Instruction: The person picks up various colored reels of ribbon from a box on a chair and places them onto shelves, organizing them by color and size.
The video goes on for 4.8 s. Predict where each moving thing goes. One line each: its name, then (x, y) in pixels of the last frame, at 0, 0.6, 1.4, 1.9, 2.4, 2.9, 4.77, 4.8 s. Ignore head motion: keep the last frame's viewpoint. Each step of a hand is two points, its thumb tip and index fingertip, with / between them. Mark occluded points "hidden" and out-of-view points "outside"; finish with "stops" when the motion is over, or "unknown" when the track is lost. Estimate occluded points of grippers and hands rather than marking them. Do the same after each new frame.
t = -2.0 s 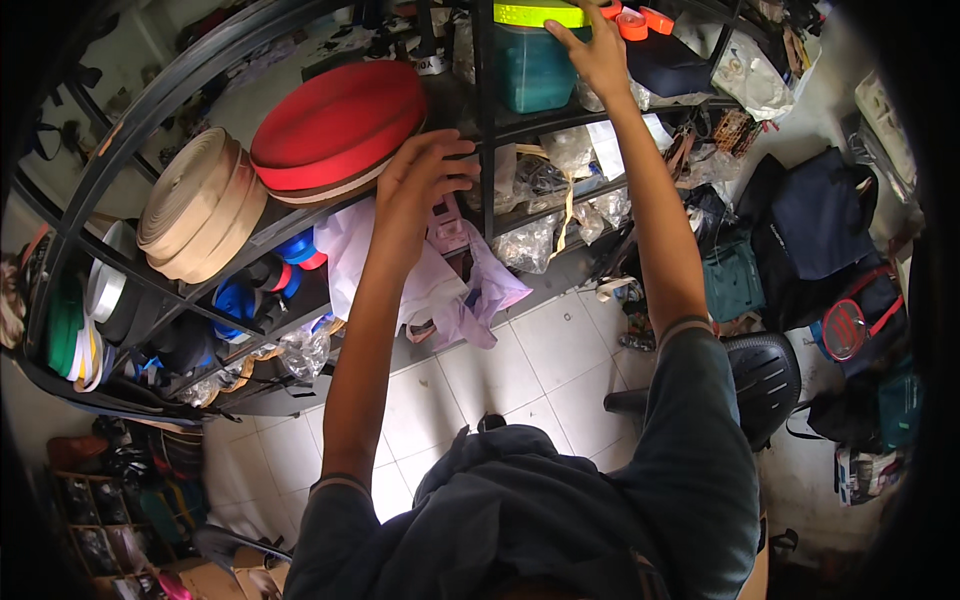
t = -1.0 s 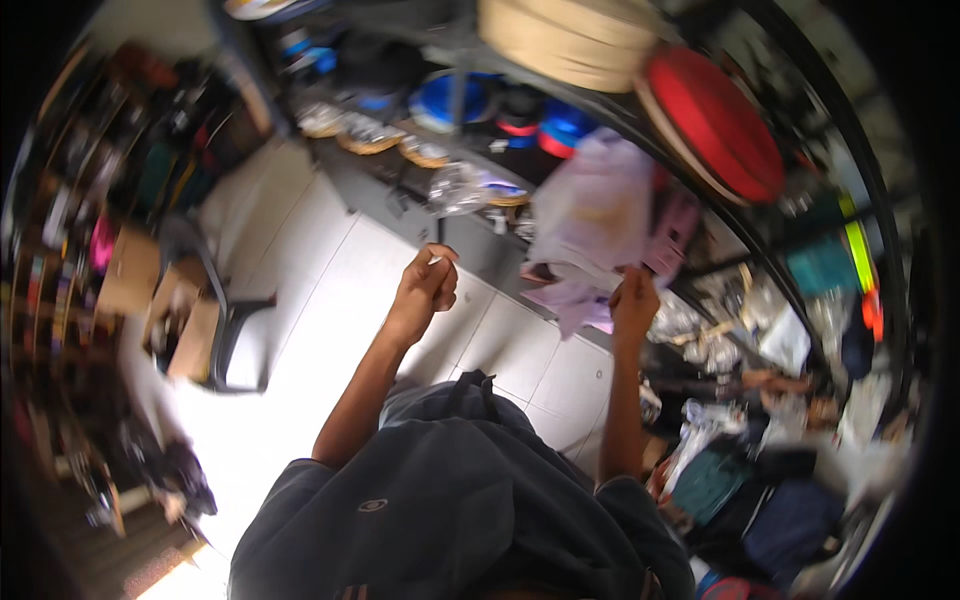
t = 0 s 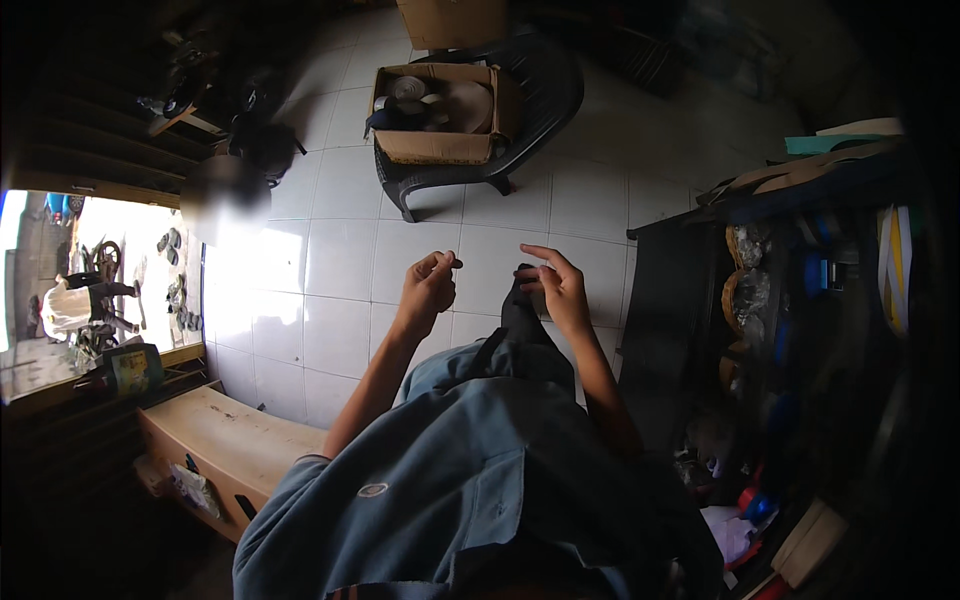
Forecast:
small black ribbon roll: hidden (408, 85) (424, 114) (418, 107) (404, 39) (407, 27) (569, 216) (577, 230)
left hand: (443, 252)/(457, 271) (420, 147)/(427, 157) (425, 134)/(428, 116) (425, 134)/(426, 116) (416, 66)/(418, 65) (412, 52)/(410, 49) (555, 243)/(596, 217) (560, 253)/(601, 230)
right hand: (537, 263)/(528, 249) (514, 137)/(508, 136) (509, 162)/(509, 168) (500, 159)/(502, 161) (431, 78)/(444, 73) (427, 76)/(422, 74) (586, 226)/(595, 222) (589, 238)/(599, 233)

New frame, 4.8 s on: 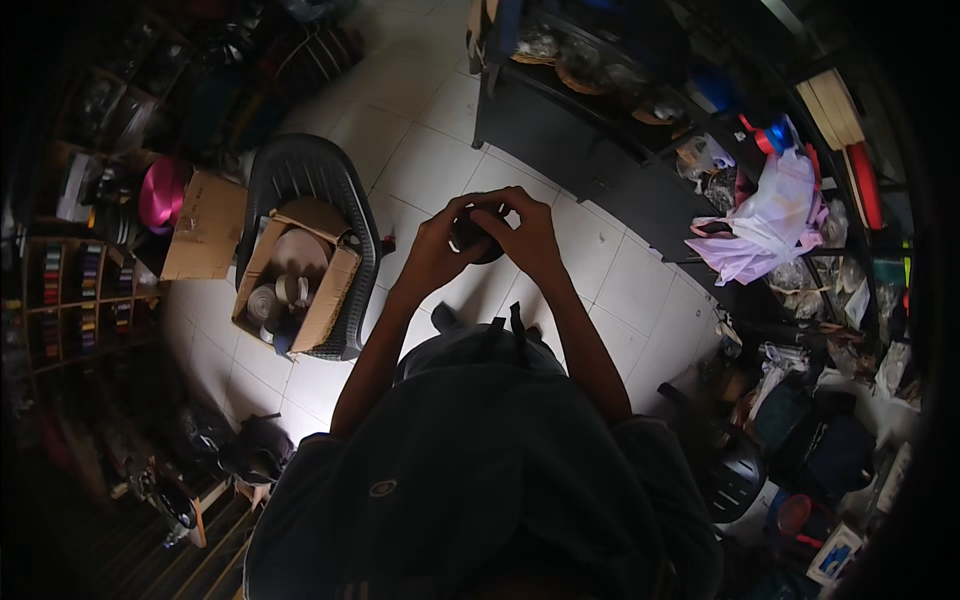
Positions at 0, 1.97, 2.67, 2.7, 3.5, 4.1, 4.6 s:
small black ribbon roll: (477, 232) (315, 335) hidden hidden hidden hidden hidden
large taupe webbing roll: (300, 253) (300, 253) (300, 253) (300, 253) (298, 259) (289, 228) (285, 261)
left hand: (484, 245)/(478, 197) (318, 331)/(302, 323) (316, 309)/(303, 296) (317, 306)/(302, 295) (299, 289)/(285, 288) (305, 296)/(299, 291) (253, 279)/(265, 270)
right hand: (483, 214)/(481, 202) (370, 290)/(373, 290) (328, 261)/(339, 251) (328, 260)/(340, 249) (310, 260)/(320, 244) (306, 222)/(318, 199) (342, 251)/(324, 241)

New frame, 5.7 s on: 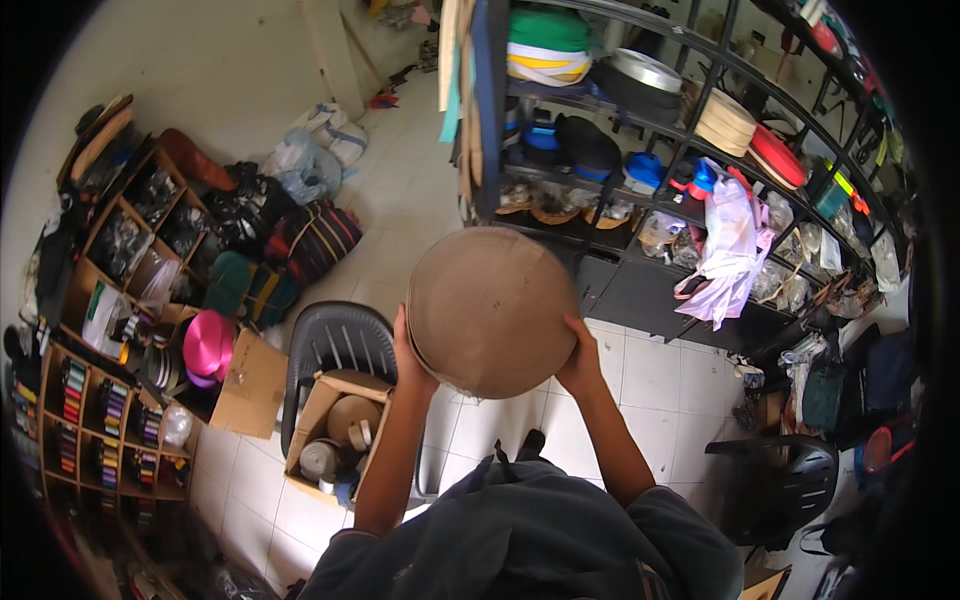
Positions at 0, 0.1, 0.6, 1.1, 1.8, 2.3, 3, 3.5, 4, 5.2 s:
large taupe webbing roll: (492, 312) (530, 278) (638, 148) (631, 57) (608, 41) (573, 26) (548, 21) (541, 17) (560, 19) hidden
left hand: (399, 308)/(437, 294) (437, 264)/(471, 254) (561, 123)/(583, 127) (546, 47)/(541, 31) (543, 36)/(543, 21) (546, 35)/(508, 7) (533, 30)/(493, 9) (522, 22)/(491, 9) (558, 99)/(538, 70) (358, 525)/(373, 519)
right hand: (567, 318)/(548, 308) (607, 292)/(581, 283) (690, 177)/(673, 163) (676, 77)/(665, 70) (657, 50)/(647, 45) (633, 26)/(607, 22) (606, 23)/(590, 25) (592, 18)/(588, 17) (574, 83)/(589, 64) (408, 440)/(400, 429)

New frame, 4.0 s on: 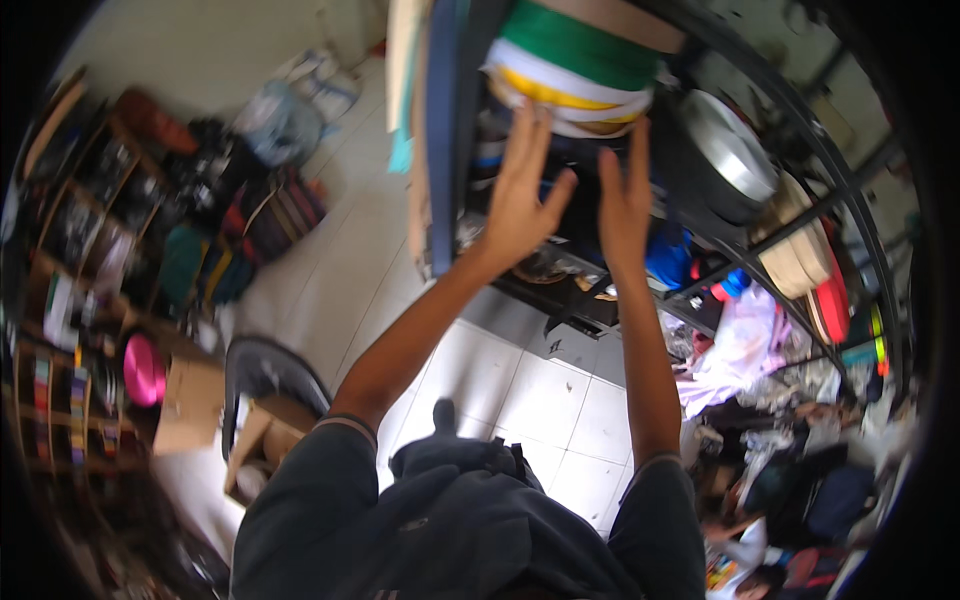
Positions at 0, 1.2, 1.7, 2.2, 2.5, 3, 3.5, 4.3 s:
left hand: (567, 173)/(545, 110) (280, 586)/(293, 580) (256, 569)/(272, 576) (264, 504)/(275, 509) (262, 485)/(251, 478) (272, 488)/(256, 479) stops
right hand: (605, 153)/(644, 118) (318, 537)/(313, 517) (306, 534)/(310, 527) (299, 477)/(304, 472) (289, 451)/(295, 448) (302, 435)/(293, 413) (295, 440)/(284, 417) (289, 454)/(285, 433)

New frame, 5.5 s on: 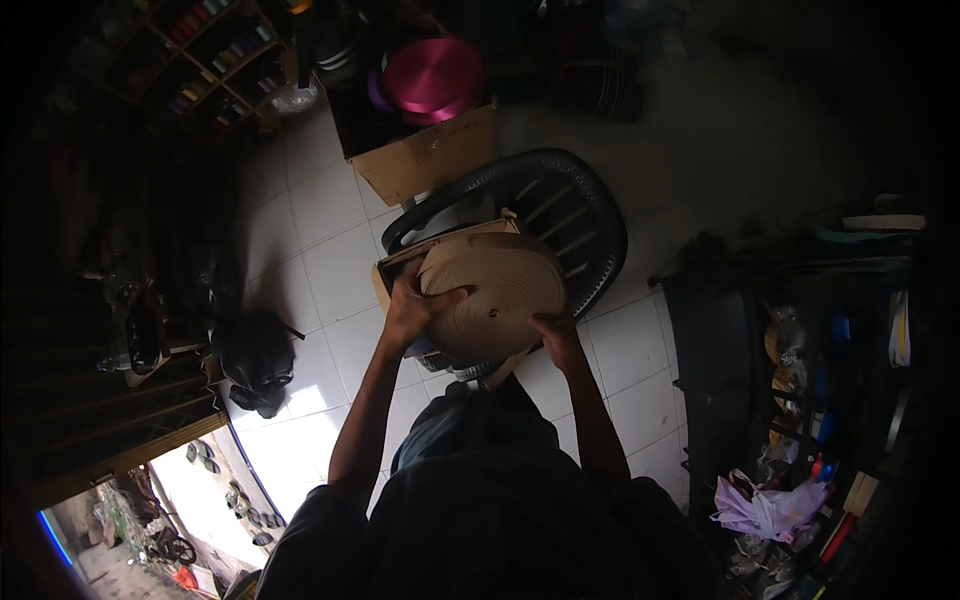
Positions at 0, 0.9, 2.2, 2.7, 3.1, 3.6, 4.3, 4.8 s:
large tan-brown webbing roll: (492, 300) (464, 481) (677, 567) (750, 516) (805, 496) (818, 491) (864, 454) (851, 422)
left hand: (466, 292)/(448, 261) (477, 498)/(497, 457) (695, 573)/(720, 555) (774, 521)/(791, 502) (824, 491)/(838, 467) (786, 496)/(789, 487) (860, 437)/(863, 418) (855, 408)/(853, 380)
right hand: (532, 320)/(542, 280) (481, 499)/(513, 457) (673, 570)/(686, 559) (743, 541)/(737, 520) (772, 518)/(779, 488) (801, 516)/(807, 493) (845, 477)/(847, 460) (838, 465)/(837, 447)

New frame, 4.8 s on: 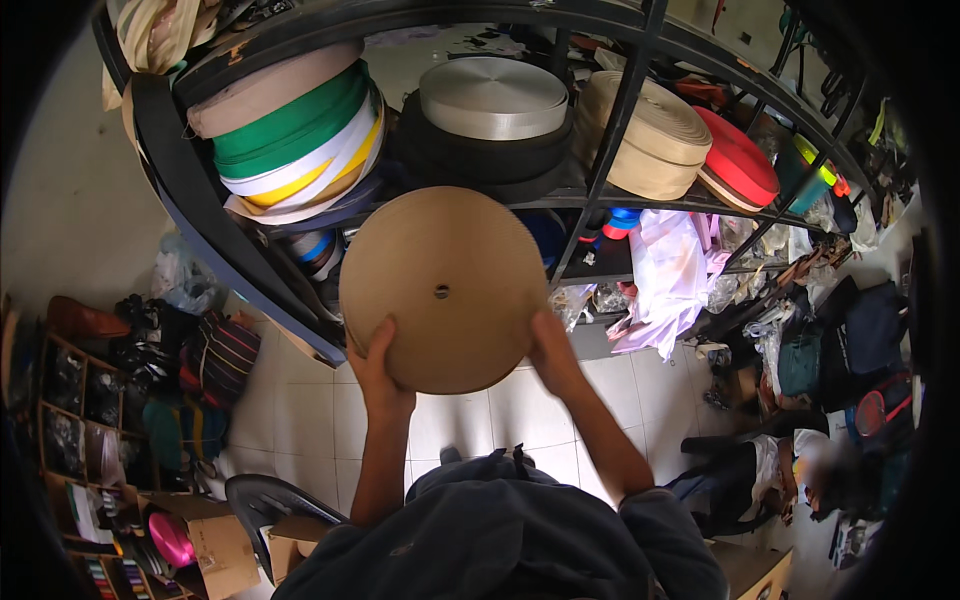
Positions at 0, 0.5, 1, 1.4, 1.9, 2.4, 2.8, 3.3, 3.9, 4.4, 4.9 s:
large tan-brown webbing roll: (442, 291) (382, 326) (369, 323) (382, 320) (396, 322) (389, 313) (387, 280) (384, 271) (443, 133) (473, 86) (478, 95)
silver webbing roll: (494, 96) (494, 96) (489, 98) (481, 95) (488, 96) (488, 96) (496, 87) (548, 117) (746, 280) (759, 361) (724, 359)
left hand: (386, 321)/(369, 297) (323, 348)/(322, 324) (320, 339)/(320, 319) (330, 333)/(329, 310) (342, 335)/(339, 310) (334, 332)/(330, 307) (325, 304)/(326, 280) (319, 294)/(326, 268) (370, 129)/(375, 112) (413, 65)/(416, 61) (418, 69)/(405, 74)
right hand: (538, 297)/(516, 284) (531, 78)/(563, 87) (534, 74)/(560, 75) (534, 63)/(552, 69) (553, 57)/(552, 59) (531, 66)/(533, 73) (555, 69)/(555, 72) (629, 97)/(612, 92) (788, 289)/(771, 271) (791, 383)/(784, 368) (760, 373)/(752, 359)

